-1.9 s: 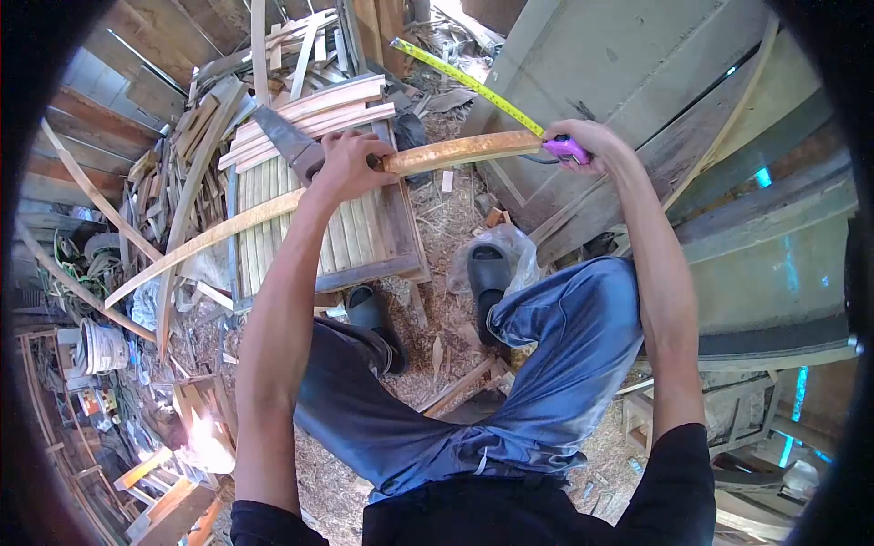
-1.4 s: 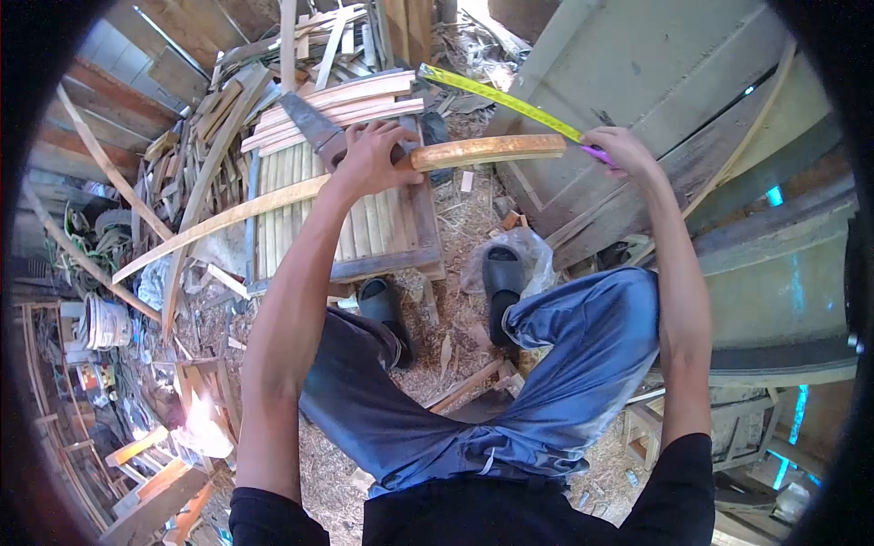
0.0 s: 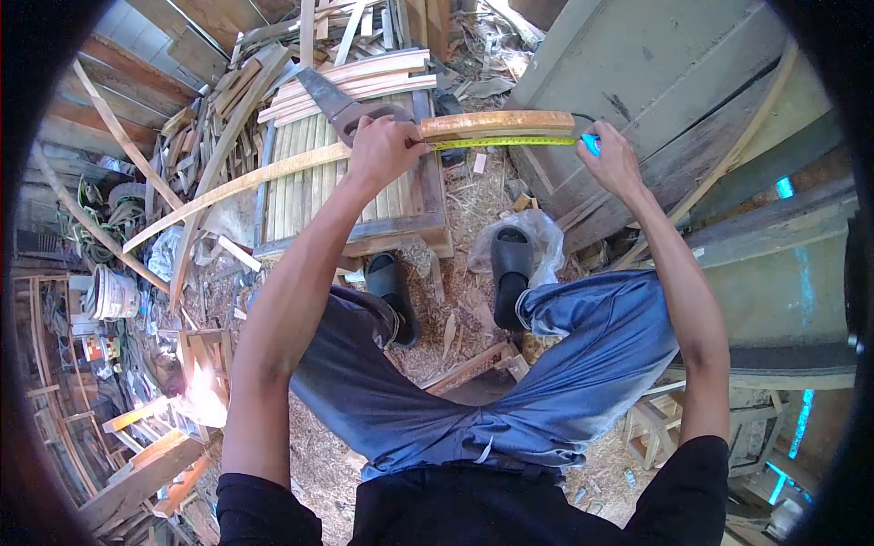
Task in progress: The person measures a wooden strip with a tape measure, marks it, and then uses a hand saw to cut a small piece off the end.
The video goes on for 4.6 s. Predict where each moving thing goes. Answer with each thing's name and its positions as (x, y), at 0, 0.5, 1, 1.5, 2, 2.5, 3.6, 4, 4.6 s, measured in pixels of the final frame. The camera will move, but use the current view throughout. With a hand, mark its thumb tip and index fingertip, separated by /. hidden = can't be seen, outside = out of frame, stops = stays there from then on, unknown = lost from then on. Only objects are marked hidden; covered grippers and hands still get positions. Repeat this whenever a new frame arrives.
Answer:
blue and pink tape measure with yellow blade: (590, 143) (589, 144) (588, 142) (584, 143) (590, 125) (585, 120) (586, 125) (599, 124) (601, 127)
left hand: (422, 149)/(413, 147) (425, 147)/(419, 143) (427, 146)/(419, 141) (422, 149)/(417, 141) (429, 118)/(418, 111) (419, 118)/(424, 109) (425, 131)/(426, 121) stops
right hand: (582, 142)/(591, 137) (580, 141)/(591, 136) (579, 140)/(589, 135) (575, 141)/(587, 136) (582, 125)/(594, 132) (573, 111)/(592, 123) (570, 116)/(583, 124) (577, 104)/(596, 125) (577, 114)/(597, 126)

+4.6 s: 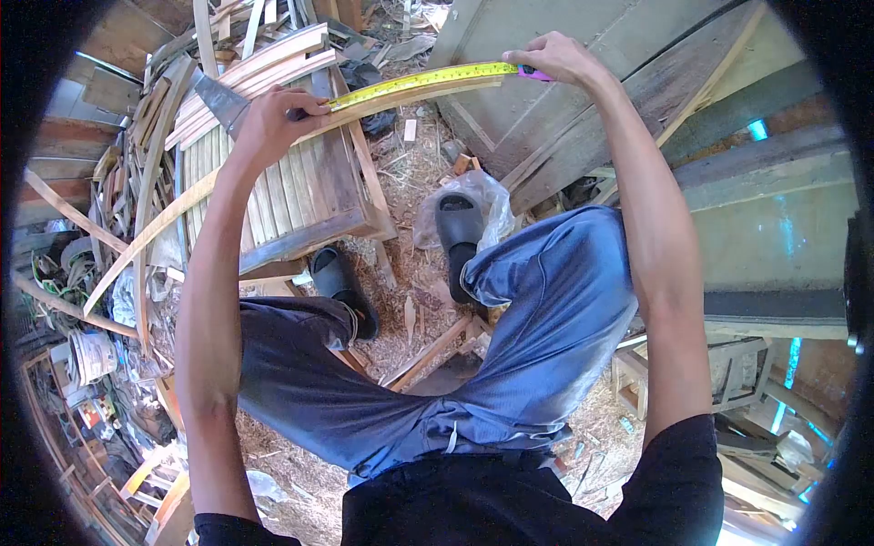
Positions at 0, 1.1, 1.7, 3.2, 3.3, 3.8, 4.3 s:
blue and pink tape measure with yellow blade: (535, 72) (533, 72) (534, 79) (518, 76) (520, 73) (523, 49) (489, 25)
left hand: (319, 119)/(322, 107) (325, 119)/(321, 110) (319, 118)/(323, 106) (326, 121)/(319, 101) (323, 123)/(318, 91) (323, 125)/(318, 76) (256, 31)/(270, 34)
right hand: (504, 60)/(532, 71) (512, 71)/(521, 69) (512, 71)/(524, 72) (503, 68)/(527, 77) (504, 66)/(526, 77) (514, 49)/(520, 55) (486, 31)/(501, 46)

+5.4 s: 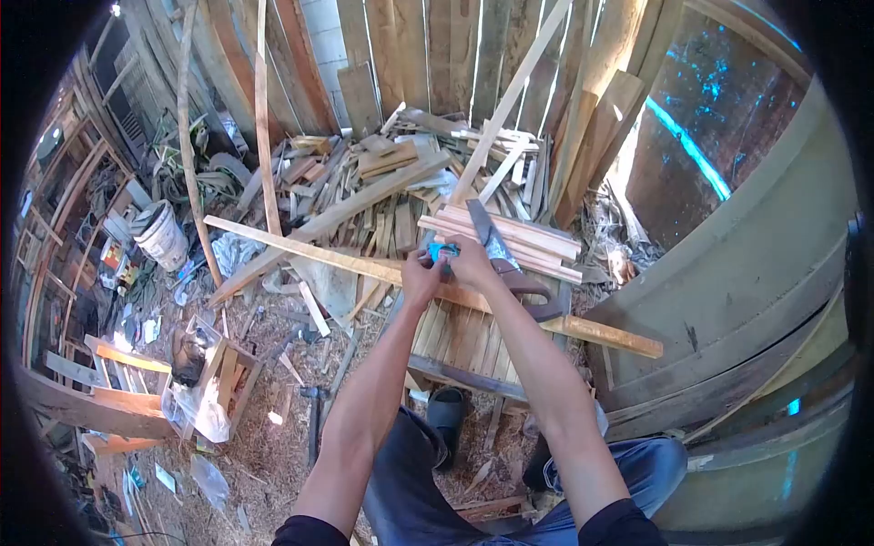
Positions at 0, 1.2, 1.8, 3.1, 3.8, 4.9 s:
long pale wooden strip: (392, 273) (462, 297) (487, 304) (520, 312) (531, 315) (528, 315)
short orange-brown wooden piece: (613, 336) (619, 335) (632, 336) (631, 328) (633, 333) (632, 320)
hand saw with brown handle: (501, 262) (554, 234) (703, 322) (682, 351) stops
left hand: (445, 258)/(428, 251) (516, 319)/(518, 304) (539, 325)/(543, 311) (601, 333)/(601, 313) (607, 338)/(606, 319) (606, 322)/(601, 305)
right hand: (450, 256)/(448, 240) (561, 249)/(568, 251) (716, 353)/(708, 372) (700, 363)/(689, 382) (694, 373)/(686, 394) (692, 375)/(682, 397)

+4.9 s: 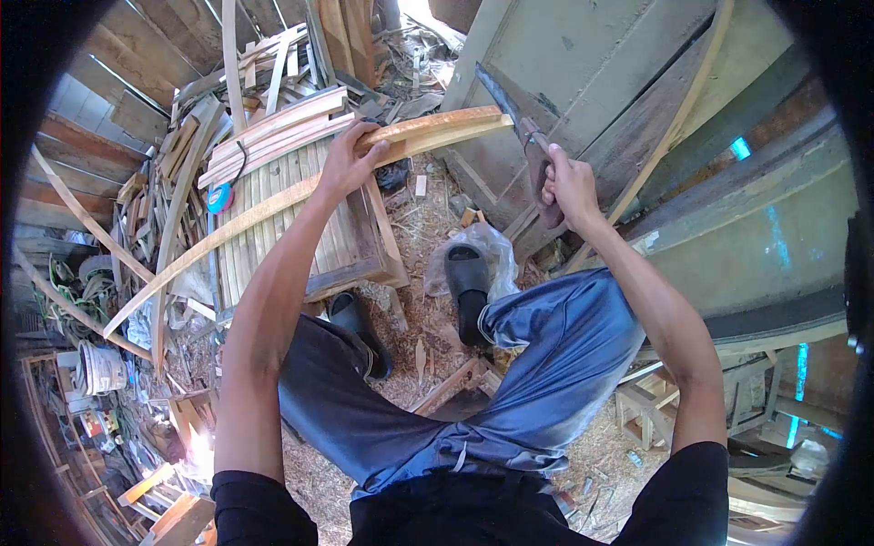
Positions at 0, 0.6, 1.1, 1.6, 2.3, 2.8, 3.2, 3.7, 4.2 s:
long pale wooden strip: (287, 198) (287, 197) (254, 215) (255, 211) (281, 186) (288, 186) (264, 203) (233, 221) (219, 230)
short orange-brown wooden piece: (432, 121) (410, 119) (347, 140) (323, 151) stops
hand saw with brown handle: (526, 130) (523, 117) (509, 119) (491, 118) (527, 70) (506, 82) (498, 88) (469, 145) (444, 174)
left hand: (389, 144)/(378, 130) (372, 141)/(360, 126) (311, 171)/(302, 154) (365, 176)/(366, 148) (411, 137)/(416, 121) (430, 148)/(431, 132) (434, 171)/(428, 159) (420, 164)/(422, 145) (396, 182)/(397, 165)
right hand: (552, 143)/(555, 175) (551, 127)/(549, 158) (531, 126)/(524, 161) (512, 131)/(517, 159) (510, 112)/(519, 124) (499, 133)/(517, 134) (502, 124)/(521, 138) (485, 172)/(504, 193) (465, 202)/(482, 227)

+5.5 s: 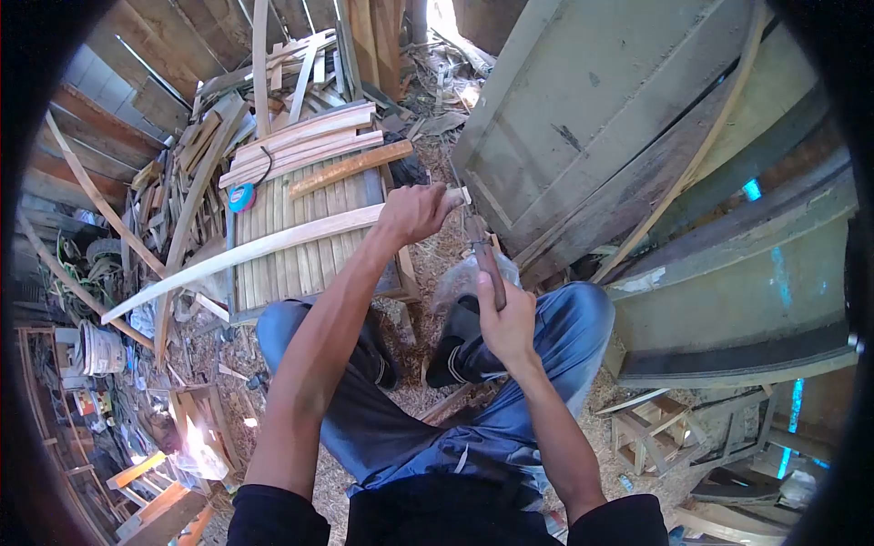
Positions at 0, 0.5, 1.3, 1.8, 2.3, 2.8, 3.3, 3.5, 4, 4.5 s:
long pale wooden strip: (277, 242) (270, 251) (267, 257) (280, 251) (277, 248) (263, 250) (258, 260) (262, 253) stops
hand saw with brown handle: (477, 240) (475, 229) (490, 279) (490, 287) (482, 254) (474, 236) (484, 284) (476, 237) (478, 253) (486, 294)
right hand: (483, 274)/(483, 285) (486, 279)/(490, 299) (494, 323)/(501, 343) (494, 330)/(498, 353) (487, 294)/(489, 302) (476, 283)/(477, 295) (490, 335)/(492, 346) (481, 282)/(485, 300) (483, 305)/(486, 314) (496, 355)/(492, 359)

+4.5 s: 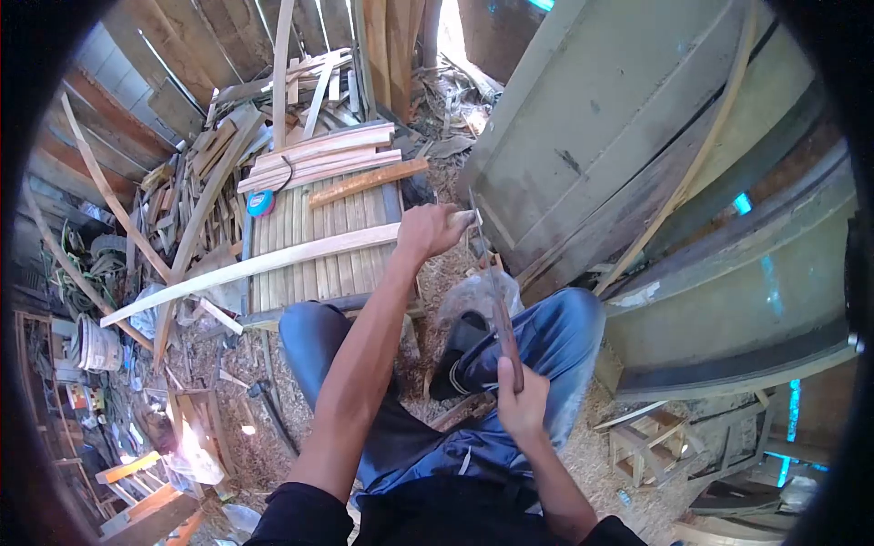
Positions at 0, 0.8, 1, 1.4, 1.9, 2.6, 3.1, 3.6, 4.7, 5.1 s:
hand saw with brown handle: (497, 300) (497, 305) (484, 256) (487, 245) (498, 275) (484, 242) (491, 262) (501, 295) (485, 239) (482, 235)
left hand: (472, 218)/(457, 211) (468, 218)/(453, 212) (470, 217)/(454, 213) (468, 230)/(457, 210) stops
right hand: (506, 355)/(501, 361) (505, 360)/(498, 364) (484, 291)/(489, 318) (492, 280)/(492, 308) (506, 317)/(506, 339) (487, 277)/(487, 294) (497, 303)/(494, 321) (510, 347)/(508, 365) (495, 282)/(496, 307) (491, 277)/(495, 308)

